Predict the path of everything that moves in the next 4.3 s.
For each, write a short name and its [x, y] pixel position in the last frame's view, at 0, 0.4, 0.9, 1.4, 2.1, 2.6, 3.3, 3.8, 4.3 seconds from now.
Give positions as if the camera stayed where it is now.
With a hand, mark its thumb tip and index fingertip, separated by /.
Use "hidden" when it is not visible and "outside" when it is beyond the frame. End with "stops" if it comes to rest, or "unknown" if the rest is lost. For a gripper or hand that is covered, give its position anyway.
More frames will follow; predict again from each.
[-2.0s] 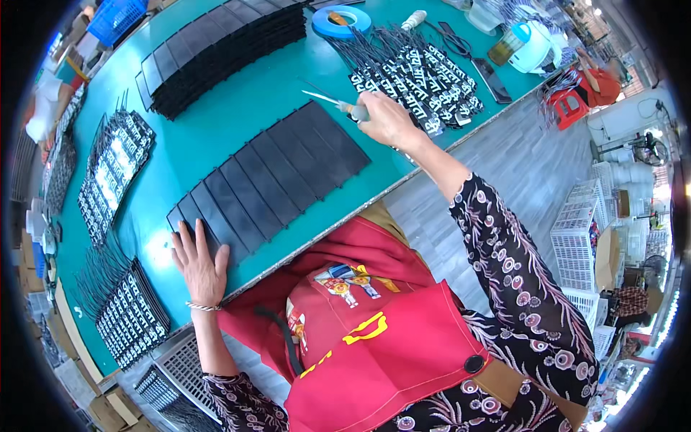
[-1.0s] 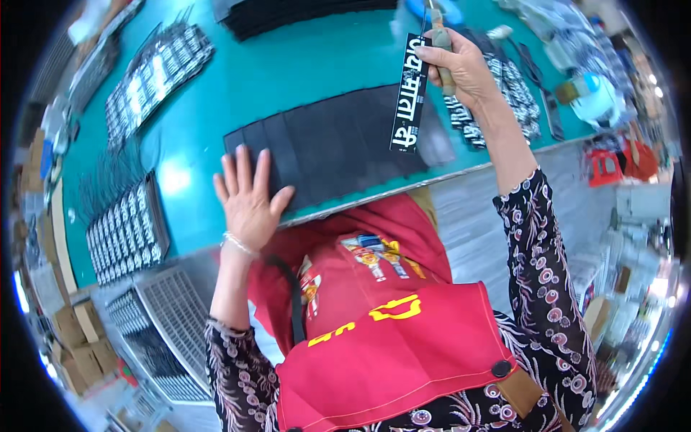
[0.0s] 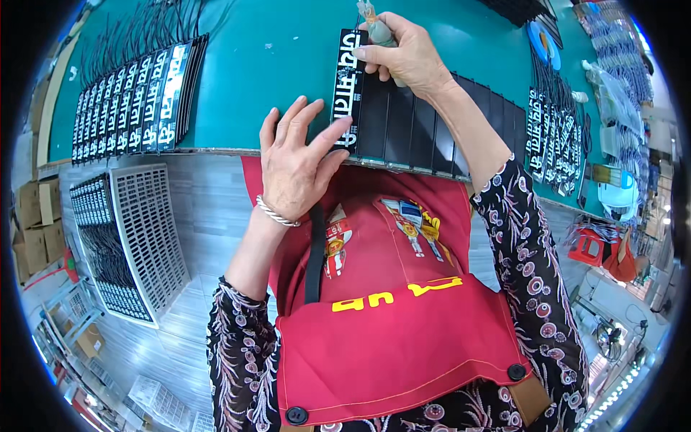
screwdriver with grey-green handle: [374, 24] [392, 28] [369, 37] [369, 36] [418, 74] [409, 55] [421, 20] [576, 94] [591, 93]
black wired strip with white lettering: [345, 89] [353, 91] [356, 101] [355, 102] [355, 105] [352, 103] [366, 105] [376, 106] [376, 106]
left hand: [338, 152]/[344, 119] [344, 152]/[356, 131] [359, 160]/[364, 137] [378, 96]/[378, 72] [381, 79]/[384, 49] [372, 75]/[378, 41] [392, 71]/[388, 25] [447, 71]/[449, 52] [440, 89]/[444, 63]
right hand: [355, 49]/[357, 31] [368, 52]/[369, 35] [369, 58]/[379, 43] [375, 62]/[377, 48] [442, 102]/[432, 73] [429, 71]/[422, 53] [440, 25]/[448, 25] [575, 116]/[583, 112] [588, 110]/[590, 98]

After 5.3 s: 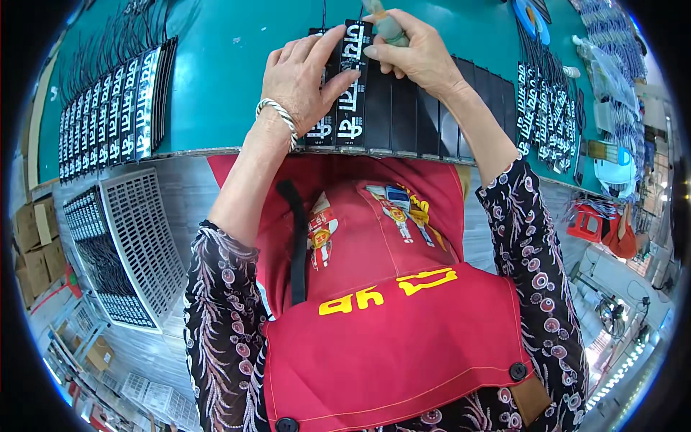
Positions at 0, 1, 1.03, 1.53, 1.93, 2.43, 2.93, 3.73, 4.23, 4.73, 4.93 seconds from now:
screwdriver with grey-green handle: [382, 19] [420, 50] [419, 50] [404, 26] outside [478, 49] [553, 78] [556, 83] [523, 28] [432, 27] [419, 26]
black wired strip with white lettering: hidden hidden hidden hidden hidden hidden [538, 117] [528, 111] [445, 48] [378, 87] [376, 89]
left hand: [352, 73]/[341, 31] [367, 59]/[371, 31] [367, 59]/[372, 29] [355, 53]/[364, 15] [354, 41]/outside [392, 46]/[393, 15] [395, 69]/[396, 43] [400, 71]/[402, 47] [400, 72]/[390, 46] [400, 77]/[390, 34] [398, 81]/[403, 50]
right hand: [368, 48]/[364, 23] [444, 73]/[433, 46] [443, 73]/[431, 45] [429, 44]/[412, 25] outside [502, 74]/[497, 59] [547, 90]/[562, 90] [547, 96]/[553, 94] [511, 24]/[510, 14] [412, 48]/[409, 28] [410, 52]/[410, 35]

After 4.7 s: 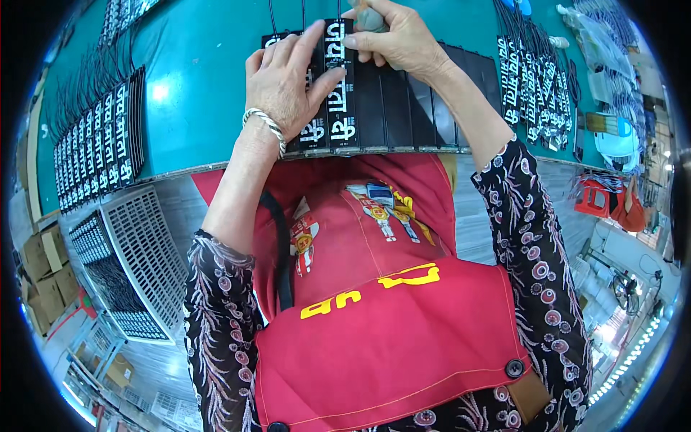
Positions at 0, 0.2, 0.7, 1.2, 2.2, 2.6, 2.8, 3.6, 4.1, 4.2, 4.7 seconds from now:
screwdriver with grey-green handle: [364, 13] [353, 15] [400, 38] [399, 40] [423, 10] [542, 46] [524, 51] [433, 37] [402, 31] [395, 26] [436, 46]
row of black plastic housings: [383, 97] [383, 97] [383, 97] [383, 97] [383, 97] [397, 89] [393, 95] [380, 96] stops
black wired strip with white lettering: hidden hidden hidden hidden hidden [528, 85] [515, 91] [385, 79] [373, 88] stops
left hand: [339, 71]/[322, 30] [339, 75]/[339, 43] [350, 66]/[346, 45] [348, 58]/[352, 22] [365, 22]/outside [378, 62]/[382, 36] [371, 69]/[375, 43] [372, 79]/[349, 46] [371, 78]/[362, 36] [371, 79]/[370, 45] [372, 78]/[369, 49]
right hand: [344, 39]/[342, 19] [346, 44]/[347, 26] [419, 64]/[410, 33] [421, 62]/[409, 37] [452, 32]/[441, 13] [530, 63]/[540, 58] [518, 69]/[528, 62] [403, 33]/[403, 17] [381, 51]/[376, 32] [381, 53]/[373, 32] [448, 73]/[443, 41]

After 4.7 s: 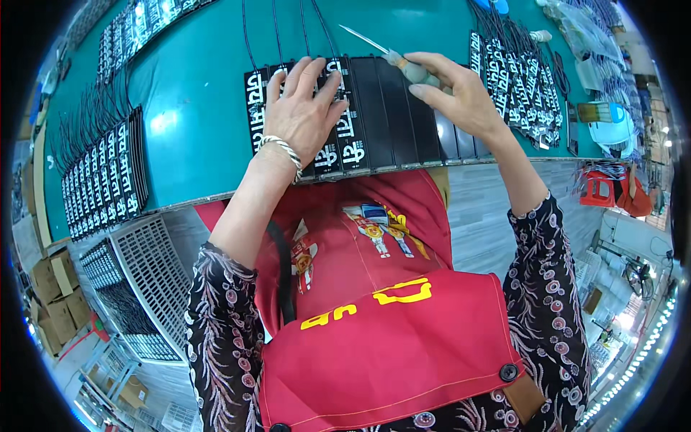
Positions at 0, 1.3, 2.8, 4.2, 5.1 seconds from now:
screwdriver with grey-green handle: [401, 63] [400, 78] [356, 35] [529, 78] [429, 95]
row of black plastic housings: [362, 114] [362, 114] [362, 114] [378, 112] [358, 118]
black wired strip with white lettering: hidden hidden hidden [512, 105] [384, 114]
left hand: [342, 104]/[337, 75] [348, 96]/[347, 66] [331, 73]/[332, 34] [367, 94]/[373, 73] [363, 113]/[354, 82]
right hand: [415, 89]/[408, 56] [419, 102]/[408, 74] [385, 41]/[364, 26] [514, 90]/[523, 87] [406, 67]/[404, 50]

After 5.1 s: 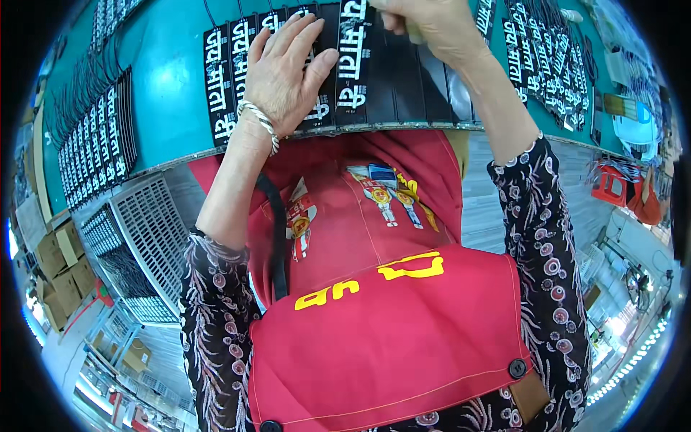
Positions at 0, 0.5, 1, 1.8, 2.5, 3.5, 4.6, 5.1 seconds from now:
screwdriver with grey-green handle: [413, 26] outside outside outside outside outside hidden [425, 5]
black wired strip with white lettering: [351, 52] [342, 58] [346, 63] [348, 60] [349, 53] [345, 69] stops
black wired strip with white lettering: [485, 15] [485, 15] [485, 15] [485, 15] [485, 15] [481, 19] [410, 20] [383, 61]
left hand: [332, 55]/[319, 22] [330, 57]/[328, 21] [343, 49]/[339, 26] [349, 26]/outside [339, 1]/outside [379, 41]/[381, 12] [378, 51]/[365, 24] [395, 61]/[368, 3]
right hand: outside [344, 11]/outside [401, 19]/outside [423, 17]/outside outside outside outside [408, 25]/outside

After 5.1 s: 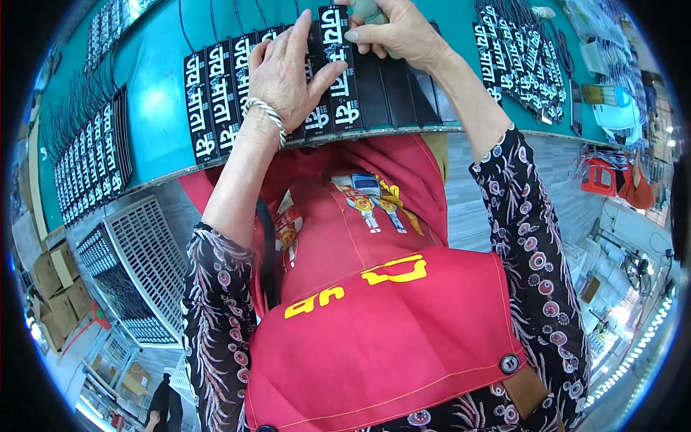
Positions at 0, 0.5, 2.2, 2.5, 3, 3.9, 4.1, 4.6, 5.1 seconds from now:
screwdriver with grey-green handle: [364, 9] [371, 8] outside [449, 17] [487, 30] [441, 15] [422, 11] [386, 13] [410, 23]
black wired strip with white lettering: hidden hidden hidden hidden [495, 72] [431, 32] [386, 59] [373, 72] [373, 75]
left hand: [342, 65]/[312, 16] [343, 65]/[335, 30] [334, 35]/outside [348, 57]/[346, 20] [368, 71]/[357, 39] [372, 70]/[355, 39] [377, 73]/[351, 39] [373, 76]/[366, 33] [373, 76]/[373, 44]
right hand: [348, 30]/[337, 4] [376, 32]/[374, 7] outside [472, 29]/[469, 17] [485, 50]/[495, 36] outside [403, 17]/[404, 1] [380, 40]/[374, 20] [432, 47]/[423, 18]

